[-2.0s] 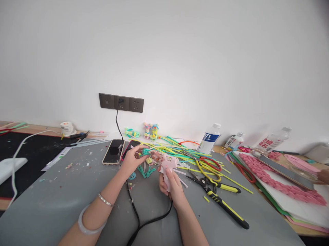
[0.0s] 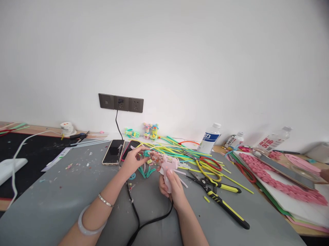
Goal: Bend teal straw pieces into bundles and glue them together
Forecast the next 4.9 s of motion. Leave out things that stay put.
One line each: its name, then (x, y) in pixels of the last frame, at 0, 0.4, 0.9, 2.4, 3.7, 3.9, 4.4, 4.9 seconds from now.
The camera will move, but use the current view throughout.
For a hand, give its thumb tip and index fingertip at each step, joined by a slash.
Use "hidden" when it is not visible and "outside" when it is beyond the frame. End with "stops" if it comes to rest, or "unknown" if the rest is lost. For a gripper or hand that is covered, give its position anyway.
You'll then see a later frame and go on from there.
pink hot glue gun: (168, 165) (166, 165) (170, 164) (169, 164) (117, 154) (47, 185) (62, 192) (66, 191)
right hand: (167, 169)/(159, 172) (166, 170)/(159, 174) (169, 168)/(160, 170) (166, 168)/(159, 169) (99, 189)/(109, 163) (54, 206)/(75, 163) (64, 206)/(75, 173) (149, 158)/(155, 169)

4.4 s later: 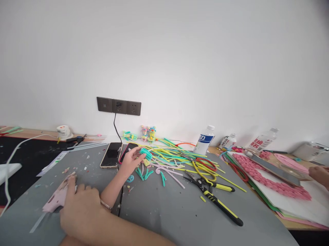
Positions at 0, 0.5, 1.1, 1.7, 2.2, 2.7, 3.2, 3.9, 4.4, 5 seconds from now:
teal pipe cleaner bundle: (146, 154) (144, 151) (143, 151) (142, 151) (143, 152) (153, 166) stops
short folded teal pipe cleaner: (139, 174) (139, 174) (138, 174) (158, 158) (159, 153) (158, 154) (156, 154) (160, 151) (161, 152) (159, 156)
left hand: (146, 154)/(145, 148) (144, 151)/(142, 150) (143, 150)/(139, 148) (143, 150)/(139, 148) (145, 151)/(140, 148) (153, 165)/(156, 156) (151, 162)/(153, 159) (151, 162)/(154, 154) stops
right hand: (61, 211)/(73, 177) (148, 160)/(153, 171) (143, 176)/(140, 174) (156, 157)/(160, 160) (159, 156)/(160, 154) (158, 157)/(157, 159) (156, 157)/(154, 157) (160, 153)/(160, 157) (162, 151)/(163, 156) (161, 153)/(164, 159)

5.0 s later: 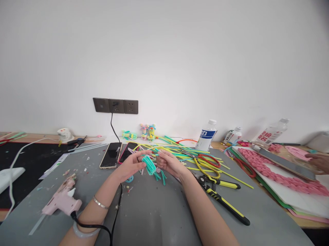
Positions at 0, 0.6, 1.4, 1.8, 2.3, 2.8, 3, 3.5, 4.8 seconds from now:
short folded teal pipe cleaner: (156, 154) (155, 154) (160, 148) (160, 148) (159, 150) (158, 152) (159, 153) (158, 152) (154, 156)
right hand: (158, 152)/(163, 157) (156, 151)/(155, 161) (160, 149)/(157, 154) (161, 147)/(161, 157) (160, 150)/(157, 154) (157, 153)/(158, 156) (156, 155)/(157, 155) (157, 152)/(157, 154) (155, 152)/(155, 153)

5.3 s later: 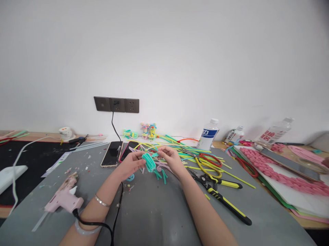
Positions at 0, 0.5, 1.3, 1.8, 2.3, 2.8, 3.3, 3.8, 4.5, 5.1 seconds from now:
teal pipe cleaner bundle: (149, 162) (149, 162) (148, 161) (148, 160) (149, 162) (149, 161) (146, 160) (140, 157) (141, 158) (146, 164)
short folded teal pipe cleaner: (155, 155) (155, 158) (155, 158) (156, 156) (154, 154) (155, 154) (155, 152) (154, 145) (155, 147) (156, 154)
left hand: (146, 161)/(150, 155) (146, 161)/(150, 157) (145, 160)/(149, 155) (146, 159)/(150, 153) (147, 161)/(152, 153) (146, 160)/(151, 155) (142, 159)/(148, 154) (137, 154)/(143, 150) (138, 156)/(145, 151) (142, 162)/(149, 157)
right hand: (157, 151)/(157, 152) (156, 163)/(157, 163) (154, 163)/(158, 162) (154, 160)/(157, 161) (152, 157)/(155, 156) (157, 149)/(155, 154) (154, 157)/(152, 148) (167, 147)/(168, 142) (165, 147)/(160, 145) (157, 157)/(157, 153)

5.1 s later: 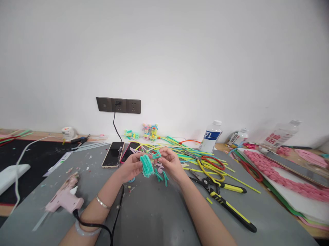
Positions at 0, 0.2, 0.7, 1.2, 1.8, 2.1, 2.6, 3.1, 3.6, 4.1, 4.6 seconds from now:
teal pipe cleaner bundle: (147, 165) (147, 167) (148, 168) (148, 168) (147, 167) (148, 167) (147, 167) (149, 163) (149, 162) (148, 155) (148, 156)
short folded teal pipe cleaner: (157, 155) (157, 156) (158, 153) (155, 154) (153, 161) (153, 162) (153, 162) hidden hidden hidden hidden
left hand: (142, 164)/(150, 158) (143, 165)/(151, 159) (145, 167)/(152, 160) (145, 167)/(151, 160) (144, 166)/(151, 160) (145, 166)/(152, 157) (144, 166)/(152, 158) (145, 163)/(150, 156) (146, 162)/(150, 154) (149, 158)/(147, 151) (149, 158)/(148, 151)
right hand: (158, 158)/(158, 154) (159, 157)/(159, 157) (160, 153)/(161, 155) (157, 155)/(157, 154) (155, 161)/(155, 163) (155, 162)/(155, 162) (155, 163)/(156, 163) (154, 159)/(150, 158) (156, 156)/(153, 159) (159, 152)/(160, 155) (154, 157)/(156, 158)

